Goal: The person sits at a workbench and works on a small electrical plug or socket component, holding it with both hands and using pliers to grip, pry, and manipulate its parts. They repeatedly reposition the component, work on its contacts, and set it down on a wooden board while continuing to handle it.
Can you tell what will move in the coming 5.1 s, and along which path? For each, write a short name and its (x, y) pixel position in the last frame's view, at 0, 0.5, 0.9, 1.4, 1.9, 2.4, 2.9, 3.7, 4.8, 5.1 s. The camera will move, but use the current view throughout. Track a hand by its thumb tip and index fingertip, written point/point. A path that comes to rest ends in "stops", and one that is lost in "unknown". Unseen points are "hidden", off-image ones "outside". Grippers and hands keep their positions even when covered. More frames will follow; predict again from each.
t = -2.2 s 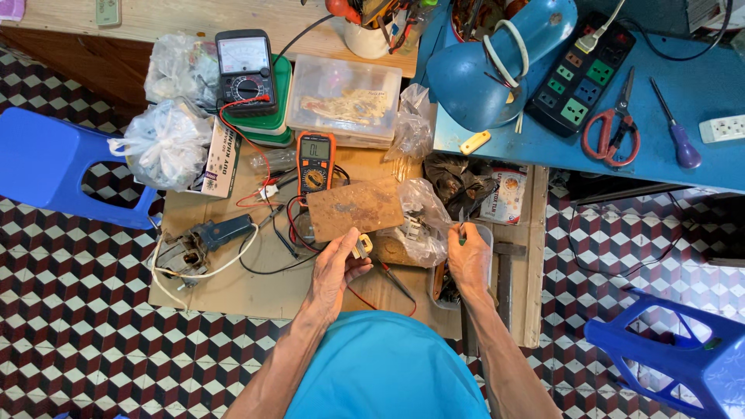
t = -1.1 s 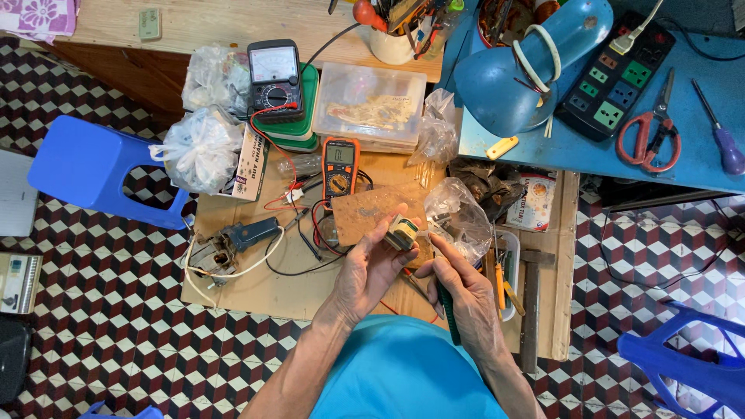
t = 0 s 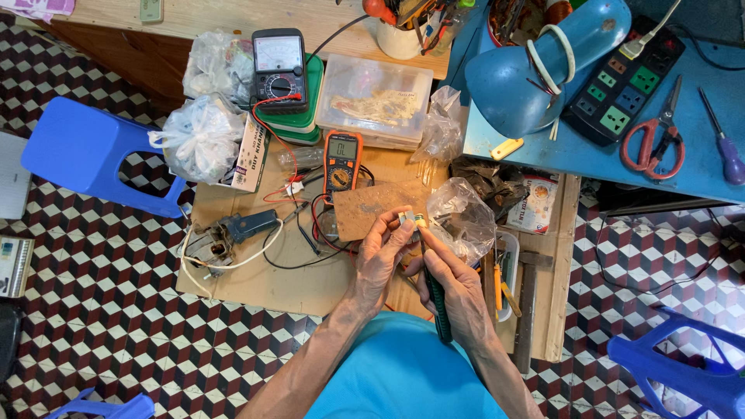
small transformer with yellow winding: (412, 222) (414, 222) (412, 220) (414, 223) (409, 225) (387, 226) (379, 230) (397, 228) stops
green-handled utility knife: (435, 293) (437, 294) (434, 295) (434, 276) (428, 277) (482, 295) (484, 273) (419, 284) (417, 279) (421, 275)
left hand: (405, 225)/(409, 210) (407, 224)/(411, 209) (409, 223)/(411, 207) (409, 228)/(412, 212) (406, 228)/(406, 216) (383, 222)/(385, 212) (362, 223)/(372, 212) (372, 221)/(397, 212) (379, 221)/(399, 219) (386, 221)/(406, 228)
right hand: (434, 256)/(423, 228) (437, 257)/(425, 229) (435, 253)/(422, 230) (423, 260)/(423, 232) (425, 258)/(419, 232) (488, 253)/(486, 228) (484, 230)/(477, 219) (415, 273)/(419, 236) stops

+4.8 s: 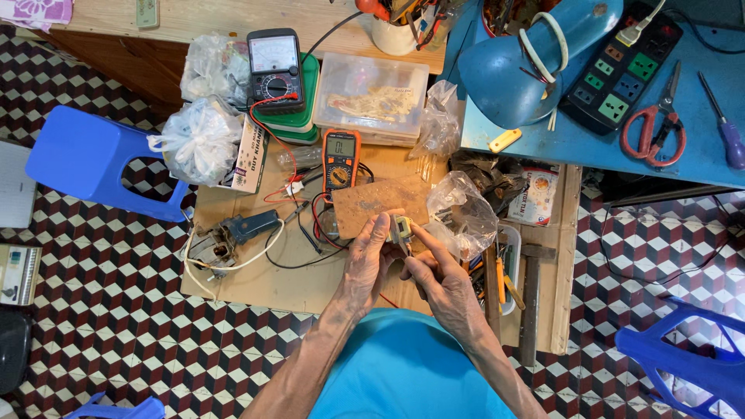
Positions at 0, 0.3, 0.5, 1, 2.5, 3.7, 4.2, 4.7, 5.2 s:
green-handled utility knife: (419, 275) (423, 271) (425, 273) (417, 287) (422, 283) (425, 275) (419, 266) (431, 283) (480, 282)
left hand: (379, 218)/(399, 215) (386, 217)/(407, 224) (394, 232)/(409, 221) (387, 227)/(399, 214) (387, 218)/(405, 212) (391, 224)/(409, 219) (377, 218)/(396, 217) (384, 220)/(399, 215) (376, 218)/(392, 210)
right hand: (412, 265)/(415, 226) (412, 265)/(418, 227) (422, 252)/(421, 220) (409, 250)/(412, 215) (412, 245)/(416, 210) (419, 248)/(420, 218) (411, 256)/(414, 221) (418, 253)/(409, 229) (485, 243)/(472, 225)

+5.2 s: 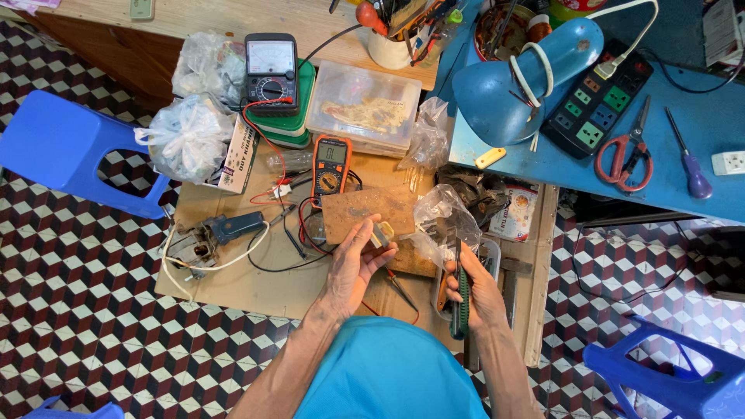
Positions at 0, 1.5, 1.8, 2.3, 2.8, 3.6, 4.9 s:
green-handled utility knife: (460, 293) (399, 292) (399, 295) (397, 294) (395, 295) (395, 296) (420, 306)
left hand: (363, 225)/(379, 219) (370, 234)/(387, 220) (374, 237)/(387, 221) (366, 234)/(385, 218) (365, 235)/(383, 219) (364, 234)/(383, 229) (392, 257)/(386, 223)
right hand: (467, 255)/(455, 237) (394, 282)/(402, 239) (393, 281)/(400, 239) (391, 283)/(397, 240) (389, 285)/(396, 242) (390, 284)/(394, 245) (420, 264)/(409, 238)

